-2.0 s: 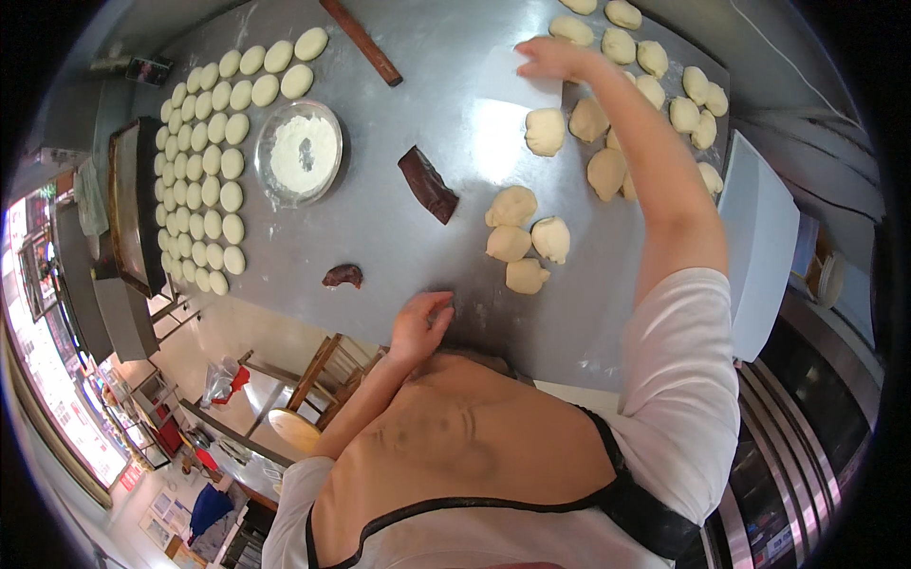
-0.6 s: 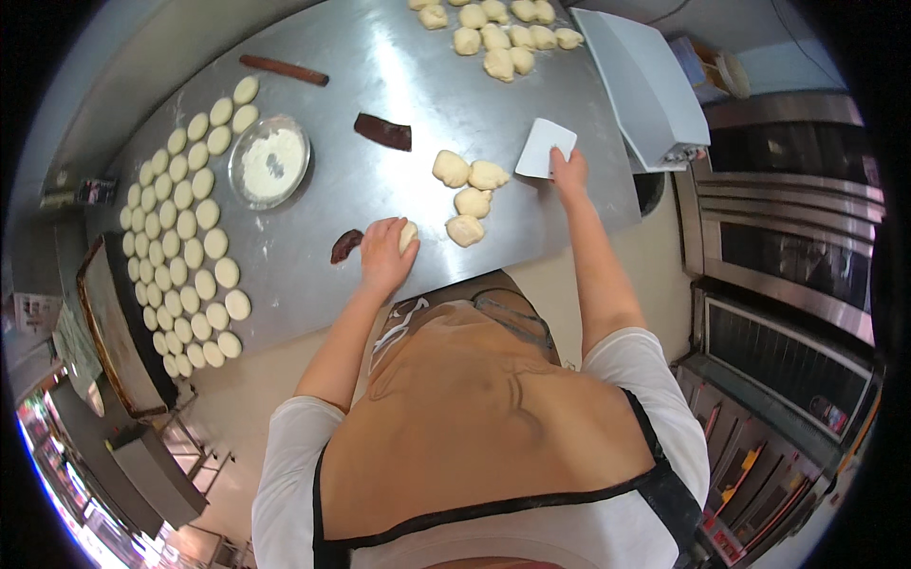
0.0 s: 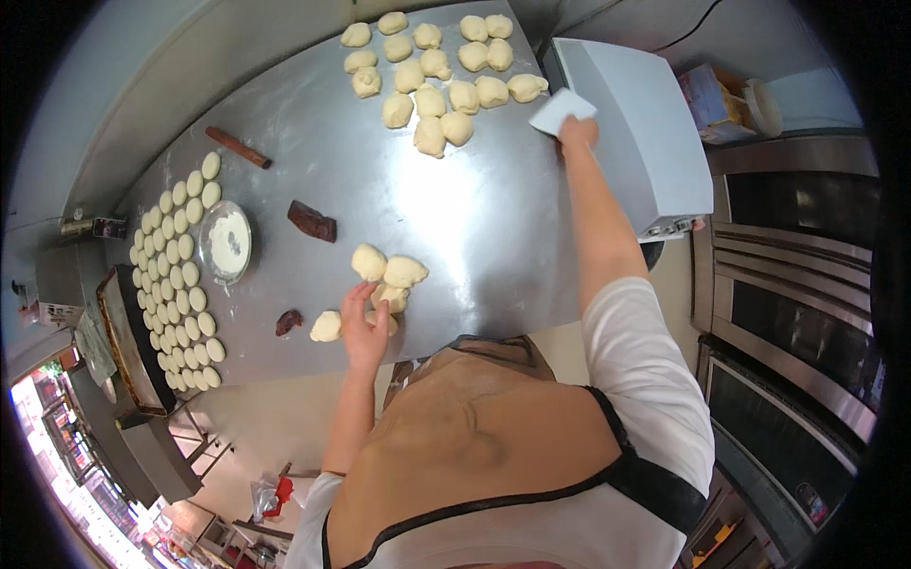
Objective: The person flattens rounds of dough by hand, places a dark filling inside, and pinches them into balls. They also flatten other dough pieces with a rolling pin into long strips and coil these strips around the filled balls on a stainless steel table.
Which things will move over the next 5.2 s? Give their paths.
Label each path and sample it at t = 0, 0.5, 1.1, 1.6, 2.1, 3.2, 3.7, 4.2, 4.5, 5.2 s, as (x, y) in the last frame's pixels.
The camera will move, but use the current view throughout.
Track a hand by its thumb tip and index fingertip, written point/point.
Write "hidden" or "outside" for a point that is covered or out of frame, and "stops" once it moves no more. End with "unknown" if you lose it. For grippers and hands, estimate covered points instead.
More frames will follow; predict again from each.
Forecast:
white plastic dough scraper: (561, 111) (525, 118) (510, 118) (466, 156) (467, 114) (452, 140) (538, 30) (482, 22) (480, 37) (475, 77)
clump of three dough pieces: (491, 92) (498, 88) (485, 96) (462, 170) (482, 264) (488, 280) stops
clump of two dough pieces: (443, 132) (443, 132) (443, 132) (443, 132) (447, 145) (378, 220) stops
pale dough piece: (430, 101) (430, 101) (430, 101) (430, 101) (430, 101) (415, 127) (466, 228) (449, 231) stops
clump of four dough pieces: (485, 41) (485, 41) (485, 41) (485, 41) (485, 41) (485, 41) (485, 41) (498, 41) (495, 137) (487, 205)
left hand: (384, 305)/(373, 287) (448, 253)/(442, 241) (465, 177)/(458, 175) (418, 175)/(456, 162) (493, 293)/(459, 248) (429, 142)/(402, 129) (472, 233)/(453, 200) (485, 239)/(472, 219) (486, 226)/(478, 208) (475, 241)/(468, 225)
right hand: (568, 115)/(573, 121) (525, 98)/(527, 101) (501, 90)/(499, 97) (494, 157)/(501, 155) (470, 111)/(479, 120) (458, 130)/(469, 135) (549, 21)/(554, 23) (495, 26)/(494, 30) (492, 133)/(490, 135) (450, 56)/(455, 58)

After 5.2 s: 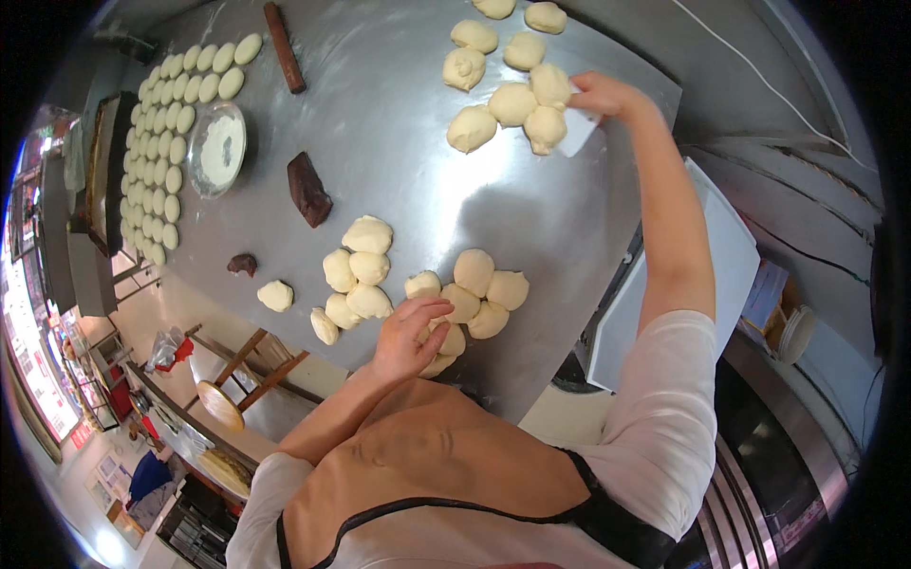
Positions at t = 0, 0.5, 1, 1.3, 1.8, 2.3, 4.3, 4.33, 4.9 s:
white plastic dough scraper: (576, 128) (513, 109) (472, 75) (421, 104) (398, 102) stops
pale dough piece: (464, 67) (464, 67) (415, 79) (384, 102) (319, 83) (290, 208) (208, 254) (209, 253) (193, 253)
clump of four dough pieces: (520, 110) (423, 216) stops
clump of two dough pieces: (500, 43) (500, 43) (412, 48) (371, 88) stops
left hand: (446, 323)/(449, 306) (451, 337)/(458, 324) (428, 333)/(431, 318) (413, 350)/(414, 335) (311, 360)/(312, 346) (225, 301)/(236, 289) (177, 265)/(195, 253) (173, 267)/(191, 253) (163, 264)/(179, 243)
right hand: (568, 91)/(573, 93) (524, 100)/(531, 102) (467, 63)/(483, 61) (423, 64)/(443, 49) (309, 100)/(313, 63) (239, 168)/(269, 133) (176, 262)/(172, 249) (180, 256)/(177, 241) (159, 264)/(157, 248)

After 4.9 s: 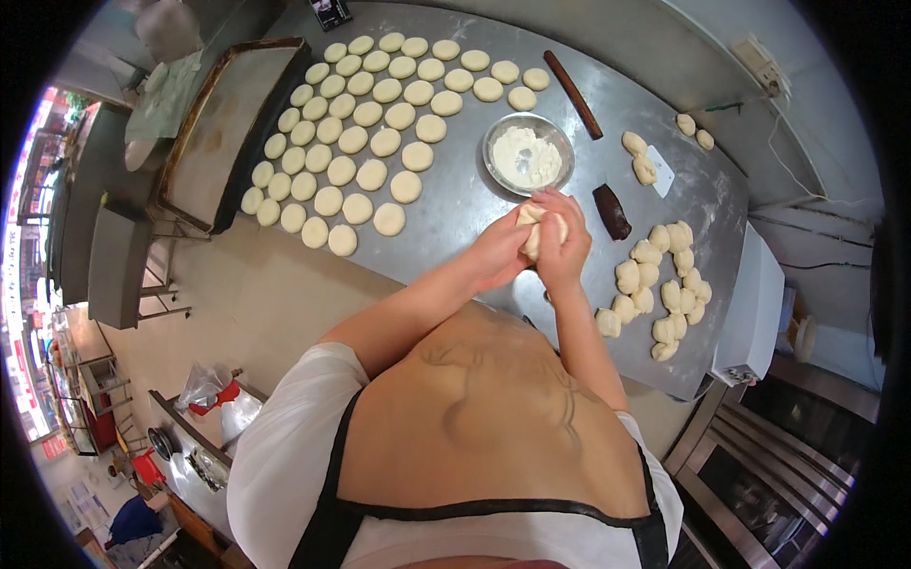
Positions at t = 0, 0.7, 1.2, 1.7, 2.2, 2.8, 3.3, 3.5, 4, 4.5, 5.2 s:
small strip of dark filling: (533, 263) (533, 263) (533, 263) (533, 263) (517, 247) (507, 245) stops
pinch of dark filling: hidden hidden hidden hidden hidden (533, 254) (541, 253) (545, 251) (559, 245) (557, 240) (554, 233)
pale dough piece: (538, 228) hidden hidden (485, 274) (488, 269) (489, 256) (489, 244) (498, 249) (505, 255) (512, 241) (550, 233)
left hand: (540, 219)/(555, 208) (523, 218)/(518, 205) (497, 207)/(525, 219) (500, 230)/(518, 241) (498, 261)/(504, 242) (502, 276)/(516, 243) (497, 237)/(505, 233) (503, 240)/(512, 237) (514, 244)/(524, 246) (519, 228)/(533, 231) (551, 239)/(554, 216)
right hand: (547, 216)/(541, 200) (526, 230)/(518, 234) (512, 230)/(506, 208) (490, 231)/(485, 226) (519, 260)/(527, 250) (532, 247)/(534, 262) (553, 233)/(542, 245) (564, 233)/(557, 248) (566, 230)/(551, 230) (526, 252)/(529, 233) (568, 224)/(547, 207)

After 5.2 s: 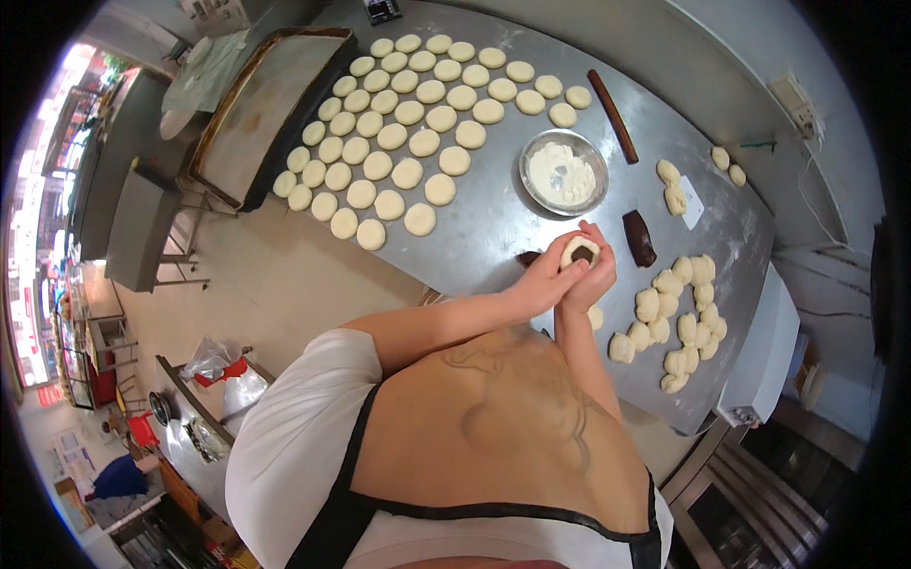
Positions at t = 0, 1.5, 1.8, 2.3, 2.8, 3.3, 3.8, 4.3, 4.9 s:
pale dough piece: (578, 253) (543, 265) (549, 251) (527, 250) (507, 248) (498, 247) (489, 247) (482, 246) (478, 261)
left hand: (579, 260)/(584, 237) (544, 231)/(561, 242) (541, 228)/(556, 238) (526, 227)/(546, 235) (509, 238)/(516, 239) (512, 243)/(507, 205) (521, 243)/(516, 201) (490, 259)/(479, 233) (492, 246)/(478, 244)
right hand: (597, 247)/(579, 228) (553, 251)/(548, 229) (539, 247)/(540, 227) (532, 244)/(533, 220) (518, 256)/(539, 214) (575, 267)/(587, 245) (582, 264)/(590, 246) (582, 269)/(590, 255) (572, 280)/(576, 271)

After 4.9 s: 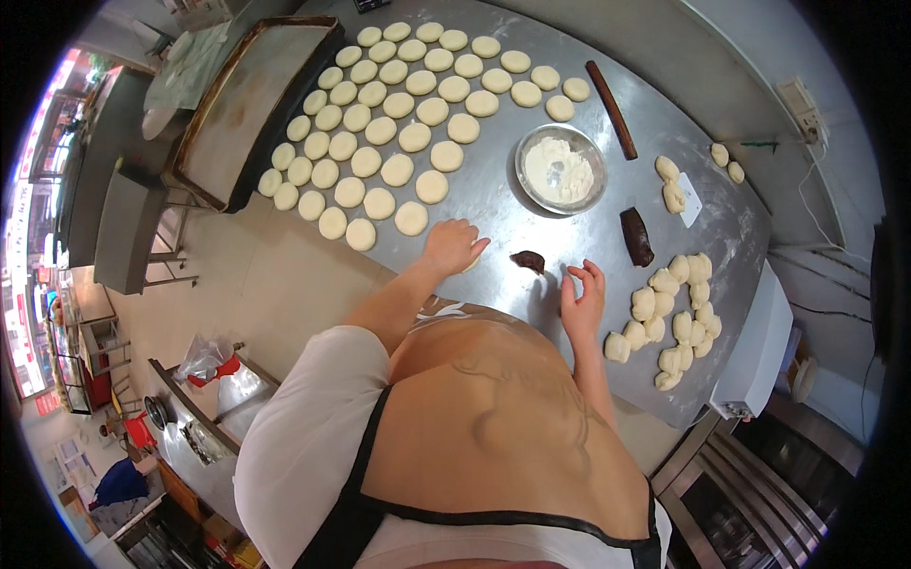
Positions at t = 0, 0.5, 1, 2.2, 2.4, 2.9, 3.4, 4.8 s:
pale dough piece: hidden hidden hidden (550, 261) (566, 265) (570, 258) (565, 260) hidden
left hand: (485, 243)/(471, 241) (494, 226)/(483, 204) (457, 255)/(446, 243) (544, 240)/(563, 246) (562, 257)/(577, 254) (566, 240)/(580, 233) (564, 245)/(580, 236) (543, 260)/(551, 261)
right hand: (568, 280)/(572, 270) (563, 282)/(567, 273) (570, 290)/(575, 281) (558, 273)/(573, 245) (563, 259)/(566, 237) (586, 256)/(590, 221) (599, 256)/(591, 224) (538, 241)/(526, 226)

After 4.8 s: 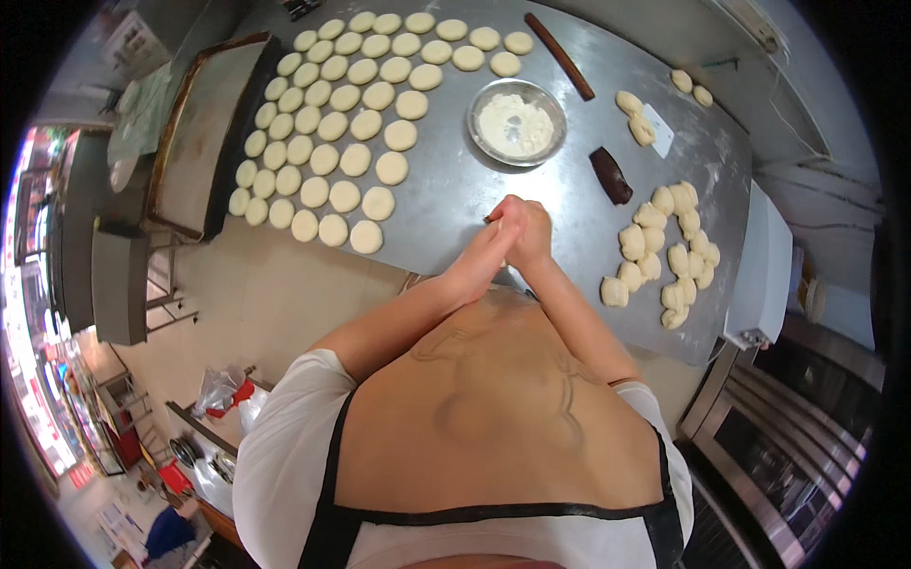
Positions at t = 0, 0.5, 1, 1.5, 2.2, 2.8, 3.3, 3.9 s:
pinch of dark filling: hidden hidden hidden (541, 221) (566, 215) (506, 225) (464, 229) hidden
pale dough piece: hidden (491, 256) (489, 242) (486, 226) (500, 233) (499, 227) (462, 236) (514, 219)
left hand: (513, 214)/(524, 215) (503, 248)/(497, 210) (488, 258)/(502, 213) (488, 206)/(497, 209) (500, 215)/(515, 220) (502, 212)/(514, 211) (464, 218)/(469, 216) (517, 218)/(529, 205)
right hand: (505, 197)/(491, 184) (507, 230)/(516, 212) (512, 226)/(520, 229) (548, 198)/(539, 206) (571, 197)/(555, 208) (515, 237)/(518, 224) (509, 218)/(509, 211) (514, 213)/(501, 205)

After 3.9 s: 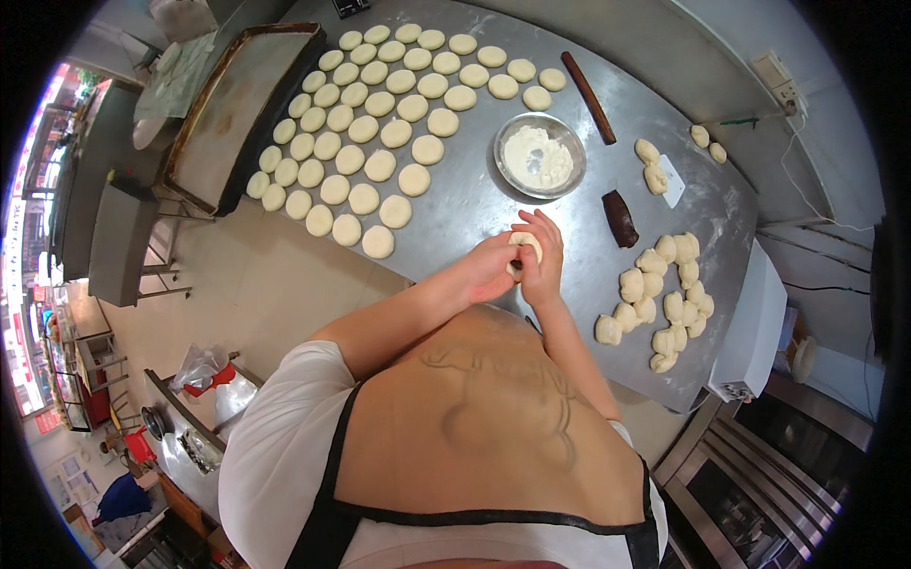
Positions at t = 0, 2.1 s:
left hand: (528, 247)/(540, 236) (520, 215)/(533, 214)

